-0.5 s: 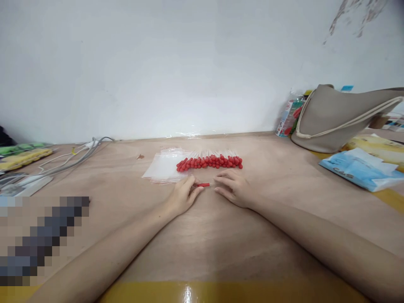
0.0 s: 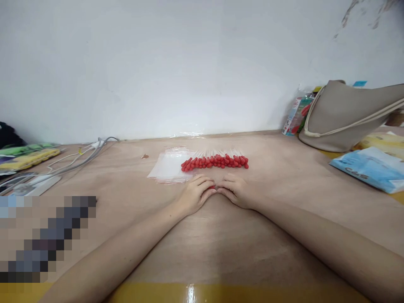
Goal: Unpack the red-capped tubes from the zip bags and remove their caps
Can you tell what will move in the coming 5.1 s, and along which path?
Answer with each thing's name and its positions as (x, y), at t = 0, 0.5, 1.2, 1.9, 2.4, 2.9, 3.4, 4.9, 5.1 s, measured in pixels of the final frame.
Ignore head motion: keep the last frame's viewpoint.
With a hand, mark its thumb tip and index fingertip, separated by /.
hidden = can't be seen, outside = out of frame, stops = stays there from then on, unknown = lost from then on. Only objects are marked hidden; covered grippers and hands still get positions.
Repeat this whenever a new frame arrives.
red rubber cap: (212, 187) (212, 188) (213, 190) (213, 194) (198, 175) (197, 176) hidden hidden hidden
clear glass tube: (218, 188) (218, 187) (220, 190) (220, 191) (221, 172) (221, 174) stops
left hand: (216, 191)/(217, 187) (216, 188)/(215, 189) (216, 193)/(219, 185) (214, 193)/(215, 193) (197, 179)/(203, 168) (200, 177)/(199, 178) (201, 173)/(199, 170) (214, 189)/(216, 175) (218, 187)/(218, 183)
right hand: (219, 190)/(216, 190) (221, 189)/(221, 193) (223, 191)/(218, 189) (229, 193)/(219, 192) (229, 178)/(221, 173) (219, 184)/(219, 179) (217, 190)/(216, 179) (225, 183)/(224, 184) (223, 184)/(223, 185)

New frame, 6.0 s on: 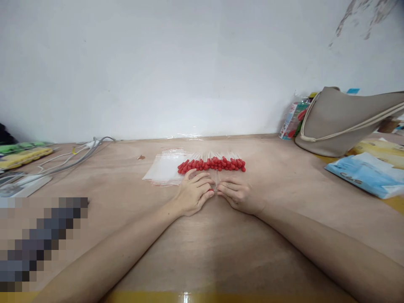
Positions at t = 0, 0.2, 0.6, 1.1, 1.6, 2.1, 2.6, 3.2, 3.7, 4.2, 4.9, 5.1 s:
red rubber cap: (211, 190) (211, 190) (211, 189) hidden hidden hidden (200, 180) (205, 178) stops
red rubber cap: hidden hidden hidden hidden hidden hidden hidden hidden (190, 168) (205, 186) (209, 191) (208, 192)
clear glass tube: (216, 192) (215, 193) (216, 191) (215, 195) (216, 191) (222, 175) (220, 179) hidden hidden hidden hidden hidden
clear glass tube: hidden hidden hidden hidden hidden hidden hidden hidden (200, 161) (216, 186) (214, 192) (213, 193)
left hand: (213, 192)/(213, 194) (212, 192)/(212, 197) (213, 192)/(215, 189) (212, 194)/(209, 197) (202, 191)/(202, 193) (190, 175)/(192, 171) (196, 177)/(194, 176) (201, 164)/(197, 161) (197, 167)/(196, 166) (199, 187)/(201, 184) (210, 193)/(210, 191) (210, 194)/(208, 195)
right hand: (221, 194)/(216, 193) (222, 194)/(216, 194) (218, 193)/(212, 191) (220, 197)/(215, 198) (229, 193)/(219, 190) (231, 180)/(224, 176) (221, 185)/(222, 184) (216, 192)/(218, 182) (219, 185)/(223, 167) (219, 188)/(217, 186) (219, 194)/(210, 190) (220, 196)/(211, 193)

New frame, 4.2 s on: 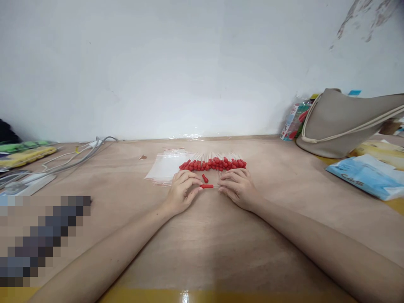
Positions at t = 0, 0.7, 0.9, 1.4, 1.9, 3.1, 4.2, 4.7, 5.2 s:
red rubber cap: (205, 178) (205, 178) (205, 178) (205, 178) (205, 178) (206, 178) (191, 180) stops
red rubber cap: (206, 186) (210, 191) (209, 192) (208, 195) (183, 173) hidden hidden hidden hidden
red rubber cap: hidden hidden hidden hidden hidden hidden (192, 166) (201, 180) (208, 189)
clear glass tube: (217, 186) (215, 192) (214, 193) (214, 195) (225, 181) (224, 180) hidden hidden hidden
clear glass tube: hidden hidden hidden hidden hidden hidden hidden (214, 175) (219, 190)
left hand: (201, 187)/(203, 184) (211, 193)/(211, 191) (211, 194)/(209, 195) (209, 196)/(206, 197) (182, 175)/(185, 177) (214, 183)/(209, 176) (198, 168)/(195, 166) (196, 182)/(197, 181) (204, 192)/(206, 188)
right hand: (220, 188)/(218, 186) (220, 194)/(212, 190) (221, 196)/(212, 193) (226, 198)/(215, 194) (232, 183)/(226, 177) (225, 187)/(226, 181) (227, 182)/(227, 178) (230, 181)/(229, 168) (224, 191)/(223, 190)

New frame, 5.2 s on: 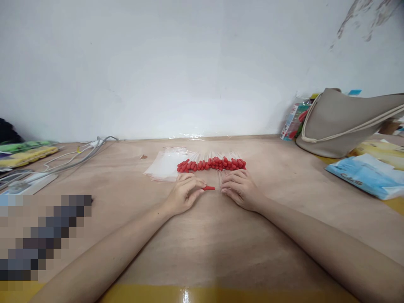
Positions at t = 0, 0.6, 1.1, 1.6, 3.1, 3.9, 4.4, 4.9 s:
red rubber cap: (208, 189) (211, 193) (209, 195) (177, 170) (180, 177) stops
red rubber cap: hidden hidden hidden hidden hidden (207, 190) (208, 198) (209, 203)
clear glass tube: (218, 189) (216, 195) (215, 195) (229, 173) hidden hidden hidden hidden
clear glass tube: hidden hidden hidden hidden hidden (217, 192) (213, 199) (213, 203)
left hand: (203, 191)/(206, 187) (213, 195)/(211, 194) (209, 197)/(207, 198) (180, 171)/(180, 169) (182, 164)/(178, 166) (204, 193)/(202, 186) (210, 200)/(210, 199) (209, 204)/(212, 203)
right hand: (224, 190)/(222, 190) (220, 195)/(216, 194) (225, 198)/(218, 197) (237, 177)/(232, 173) (228, 182)/(228, 177) (219, 195)/(216, 191) (217, 200)/(216, 200) (219, 204)/(216, 202)

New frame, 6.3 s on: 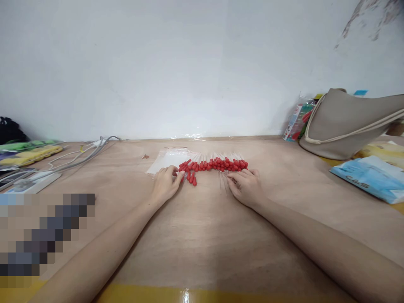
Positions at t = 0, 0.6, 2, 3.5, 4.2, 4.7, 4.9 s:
red rubber cap: hidden (185, 166) (209, 194) (206, 197) (171, 171) stops
clear glass tube: hidden hidden (214, 194) (215, 197) (229, 177) (228, 182) (228, 182)
left hand: (183, 172)/(179, 173) (191, 166)/(187, 167) (211, 197)/(211, 192) (204, 197)/(202, 199) (178, 169)/(175, 168) (178, 167)/(178, 169) (179, 168)/(179, 169)
right hand: (230, 179)/(228, 179) (223, 186)/(223, 180) (218, 195)/(216, 193) (230, 196)/(222, 195) (233, 176)/(230, 177) (222, 188)/(224, 180) (221, 190)/(224, 180)

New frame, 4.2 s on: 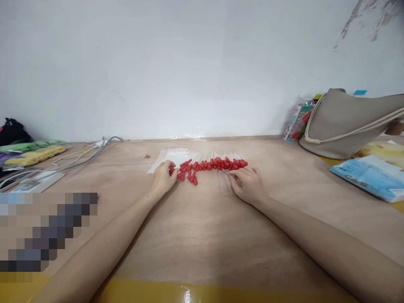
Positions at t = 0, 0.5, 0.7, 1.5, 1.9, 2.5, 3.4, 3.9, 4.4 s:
red rubber cap: (187, 162) (187, 162) (187, 162) (188, 160) (197, 176) (206, 190) (211, 194) (190, 181) (174, 170)
clear glass tube: hidden hidden hidden hidden (210, 174) (216, 191) (216, 195) (229, 182) (229, 177)
left hand: (179, 169)/(176, 168) (179, 166)/(179, 168) (180, 167)/(180, 169) (188, 158)/(184, 161) (193, 177)/(192, 178) (210, 195)/(210, 186) (211, 195)/(213, 197) (189, 178)/(192, 181) (179, 169)/(178, 168)
right hand: (233, 176)/(230, 176) (222, 187)/(224, 179) (221, 189)/(224, 179) (227, 180)/(229, 178) (226, 184)/(226, 168) (220, 193)/(216, 189) (224, 198)/(216, 196) (232, 185)/(227, 182) (231, 177)/(228, 178)

